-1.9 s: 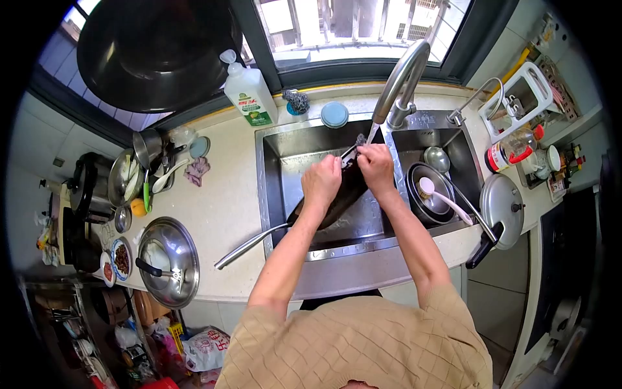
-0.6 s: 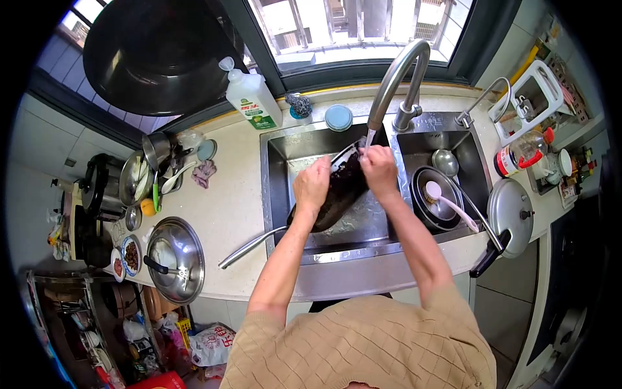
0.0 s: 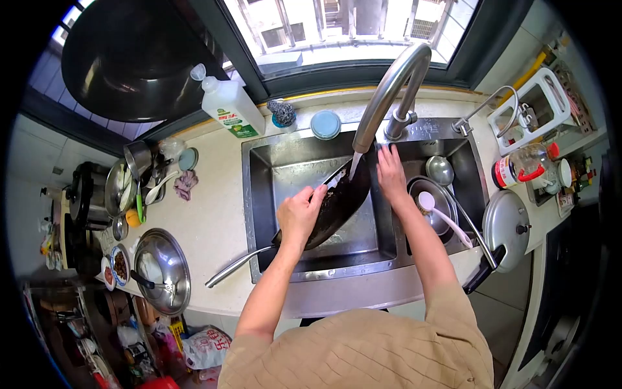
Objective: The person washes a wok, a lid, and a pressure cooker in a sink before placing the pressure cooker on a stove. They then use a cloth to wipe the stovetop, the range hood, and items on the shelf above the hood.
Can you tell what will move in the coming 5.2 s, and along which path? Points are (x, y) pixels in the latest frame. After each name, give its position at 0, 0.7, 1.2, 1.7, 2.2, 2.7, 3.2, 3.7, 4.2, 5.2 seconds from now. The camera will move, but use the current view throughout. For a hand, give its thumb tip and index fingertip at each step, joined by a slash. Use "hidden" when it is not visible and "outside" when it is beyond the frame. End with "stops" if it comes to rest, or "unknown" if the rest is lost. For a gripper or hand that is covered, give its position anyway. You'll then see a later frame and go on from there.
black wok with steel handle: (337, 206) (341, 208) (324, 218) (325, 216) (289, 210) (297, 219) (235, 220) (208, 233) (201, 229) (201, 229)
domed steel wok lid with glass center: (161, 271) (161, 271) (161, 271) (161, 271) (161, 271) (161, 271) (161, 271) (161, 271) (160, 274) (185, 228)
dark steel wool scrubber: (369, 150) (360, 116) stops
left hand: (323, 186)/(311, 203) (333, 202)/(321, 216) (315, 246)/(307, 244) (289, 254)/(287, 254) (274, 267)/(270, 279) (272, 283)/(267, 300) (230, 301)/(241, 295) (212, 289)/(216, 288) (142, 278)/(141, 281) (155, 236)/(157, 234)
right hand: (380, 165)/(381, 152) (359, 157)/(365, 150) (373, 196)/(371, 178) (364, 173)/(363, 162) (345, 192)/(343, 186) (325, 233)/(311, 225) (296, 217)/(266, 220) (255, 222)/(249, 220) (186, 270)/(181, 261) (207, 273)/(189, 251)

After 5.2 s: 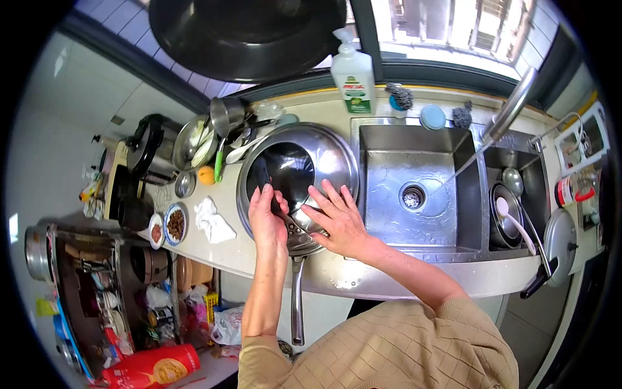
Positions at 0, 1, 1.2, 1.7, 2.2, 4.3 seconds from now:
domed steel wok lid with glass center: (296, 185) (329, 196) (329, 196) (293, 190) (273, 200) hidden
long steel ladle: (529, 216) (531, 219) (529, 216) (511, 252) (346, 233) hidden
left hand: (268, 185)/(269, 184) (401, 221)/(391, 202) (380, 246)/(368, 229) (271, 175)/(269, 174) (201, 193)/(209, 199) unknown
right hand: (315, 237)/(305, 208) (538, 249)/(539, 246) (538, 243)/(538, 241) (526, 307)/(529, 285) (374, 281)/(367, 253) unknown

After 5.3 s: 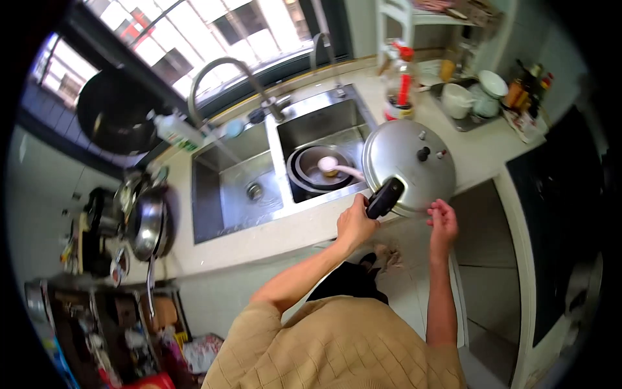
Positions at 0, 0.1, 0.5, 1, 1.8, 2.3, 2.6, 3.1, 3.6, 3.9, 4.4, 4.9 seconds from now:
dark steel wool scrubber: (257, 116) (257, 116) (257, 116) (258, 133) (260, 163) (254, 178) (259, 170) (242, 176) (224, 183) (229, 178) (236, 177) (266, 181)
silver pressure cooker lid with black handle: (409, 166) (388, 175) (230, 191) (234, 187) (238, 177) (241, 176) (238, 180) (234, 171) (243, 188) (243, 186) (244, 184) (247, 180)
small black pressure valve weight: (423, 154) (394, 155) (212, 177) (220, 173) (230, 160) (235, 162) (230, 163) (233, 168) (237, 173) (237, 170) (240, 166) (241, 164)
left hand: (375, 220)/(366, 206) (348, 236)/(338, 220) (228, 253)/(218, 244) (229, 222)/(224, 217) (234, 197)/(237, 200) (236, 196)/(240, 200) (234, 194)/(236, 195) (228, 193)/(229, 187) (228, 205)/(232, 201) (229, 205)/(232, 201) (235, 205)/(236, 201) (241, 202)/(239, 204)
right hand: (435, 209)/(434, 202) (421, 210)/(419, 203) (313, 196)/(310, 191) (250, 150)/(253, 137) (250, 168)/(260, 163) (249, 177)/(255, 168) (253, 172)/(260, 166) (222, 178)/(217, 174) (219, 188)/(219, 182) (225, 181)/(226, 174) (224, 191)/(224, 186) (249, 186)/(252, 180)

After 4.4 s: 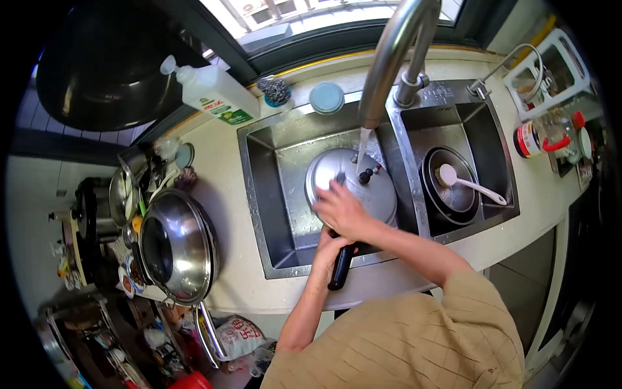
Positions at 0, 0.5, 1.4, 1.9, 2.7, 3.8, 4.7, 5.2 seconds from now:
dark steel wool scrubber: (339, 182) (387, 184) (398, 171) (365, 205) (330, 147) (345, 199) (400, 197) (356, 178)
silver pressure cooker lid with black handle: (351, 193) (350, 183) (361, 179) (338, 189) (341, 176) (338, 171) (344, 184) (337, 189)
small black pressure valve weight: (365, 176) (354, 168) hidden hidden hidden hidden hidden hidden
left hand: (355, 236)/(344, 221) (355, 226)/(338, 219) (326, 226)/(346, 219) (313, 235)/(333, 235) (334, 234)/(336, 227) (339, 235)/(334, 219) (323, 251)/(318, 214) (340, 245)/(327, 215)
right hand: (324, 206)/(320, 196) (356, 194)/(358, 183) (384, 169)/(383, 168) (353, 211)/(350, 206) (324, 164)/(325, 157) (356, 200)/(357, 198) (391, 197)/(392, 194) (358, 180)/(359, 175)

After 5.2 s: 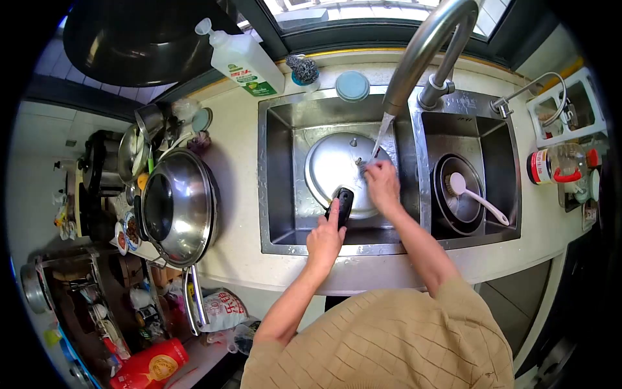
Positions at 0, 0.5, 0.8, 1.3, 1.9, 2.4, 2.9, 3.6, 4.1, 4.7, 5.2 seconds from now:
dark steel wool scrubber: (369, 166) (368, 161) (358, 170) (342, 171) (313, 194) (345, 154) (447, 205) (489, 196) (420, 161) (382, 174) (372, 166)
silver pressure cooker lid with black handle: (348, 175) (348, 174) (348, 172) (348, 172) (345, 158) (365, 180) (323, 199) (462, 176) (461, 173) stops
left hand: (342, 231)/(334, 199) (335, 229)/(336, 199) (337, 229)/(334, 199) (336, 226)/(330, 199) (320, 218)/(315, 199) (324, 225)/(325, 205) (277, 271)/(271, 240) (438, 238)/(438, 211) (437, 208)/(432, 205) (349, 168)/(346, 173) (355, 174)/(352, 166)
right hand: (370, 171)/(372, 166) (366, 166)/(369, 165) (361, 171)/(364, 171) (350, 173)/(354, 173) (333, 182)/(334, 177) (345, 157)/(348, 150) (427, 181)/(426, 178) (478, 171)/(477, 168) (413, 162)/(413, 159) (386, 189)/(388, 185) (376, 172)/(377, 169)

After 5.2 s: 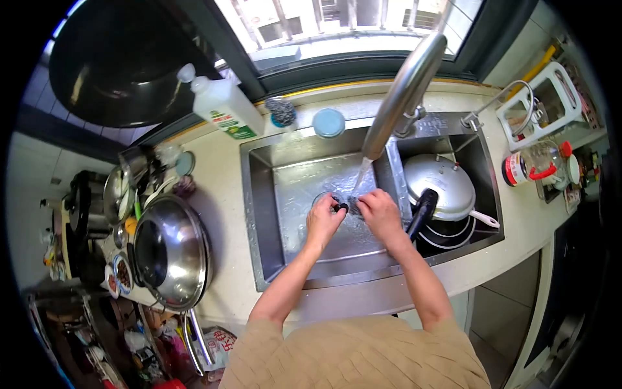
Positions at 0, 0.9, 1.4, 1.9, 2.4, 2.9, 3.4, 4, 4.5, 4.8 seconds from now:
dark steel wool scrubber: (356, 205) (411, 275) (411, 280) stops
small black pressure valve weight: (340, 207) hidden hidden hidden hidden hidden hidden hidden hidden (219, 221)
pressure cooker pot with steamer plate inside: hidden (566, 338) (566, 338) (566, 338) hidden hidden (558, 326) (396, 359) (311, 242) (325, 205)
left hand: (338, 208)/(335, 201) (344, 265)/(342, 247) (483, 308)/(493, 296) (551, 328)/(558, 319) unknown
right hand: (358, 205)/(359, 202) (406, 289)/(410, 281) (512, 321)/(514, 318) (547, 356)/(549, 355) unknown

